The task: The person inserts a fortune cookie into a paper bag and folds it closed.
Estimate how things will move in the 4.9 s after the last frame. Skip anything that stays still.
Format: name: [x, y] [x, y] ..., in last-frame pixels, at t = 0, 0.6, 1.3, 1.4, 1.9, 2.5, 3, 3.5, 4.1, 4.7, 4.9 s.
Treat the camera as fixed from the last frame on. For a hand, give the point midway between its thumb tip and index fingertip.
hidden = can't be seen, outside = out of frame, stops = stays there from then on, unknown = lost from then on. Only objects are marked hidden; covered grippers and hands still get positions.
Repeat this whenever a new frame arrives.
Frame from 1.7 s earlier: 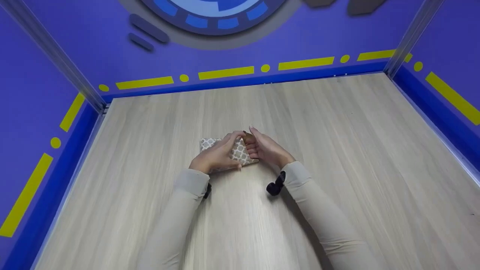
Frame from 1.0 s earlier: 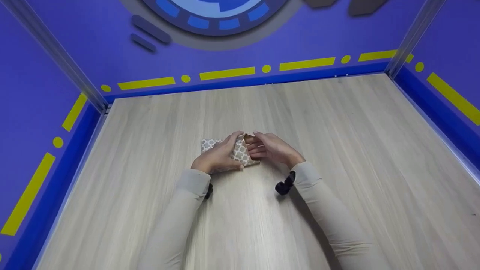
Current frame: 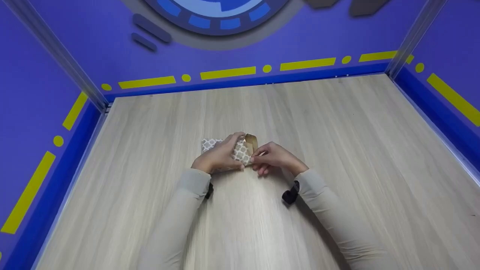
patterned paper bag: [236, 151] [236, 147] [241, 141] [242, 141] [248, 140] [254, 137] [257, 139] stops
left hand: [247, 153] [246, 146] [242, 135] [241, 134] [237, 126] [242, 128] [245, 130] [245, 132] stops
right hand: [254, 164] [256, 155] [260, 137] [260, 136] [266, 130] [274, 124] [275, 125] [277, 127] [280, 124] [275, 129] [275, 129]

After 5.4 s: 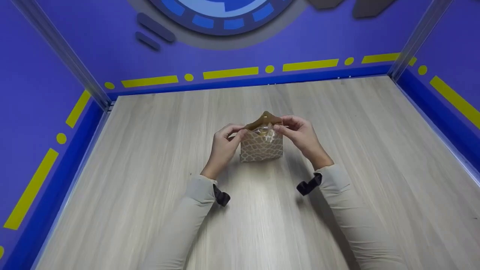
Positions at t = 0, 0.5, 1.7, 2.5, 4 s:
patterned paper bag: [262, 142] [261, 144] [262, 147] [260, 149] [259, 152]

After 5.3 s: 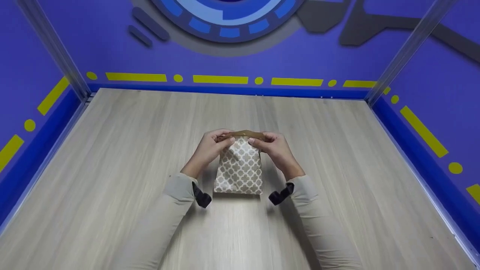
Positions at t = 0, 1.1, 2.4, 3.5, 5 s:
patterned paper bag: [239, 165] [241, 168] [242, 171] [243, 175] [238, 174]
left hand: [238, 139] [236, 146] [235, 153] [243, 152] [237, 151]
right hand: [253, 143] [257, 146] [259, 150] [246, 153] [255, 151]

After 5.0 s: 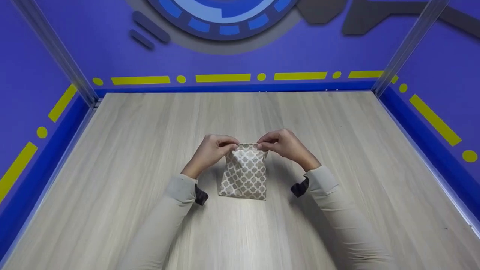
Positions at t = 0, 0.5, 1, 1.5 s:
left hand: [242, 148] [238, 147] [235, 148] [231, 146]
right hand: [260, 148] [266, 149] [267, 147] [271, 144]

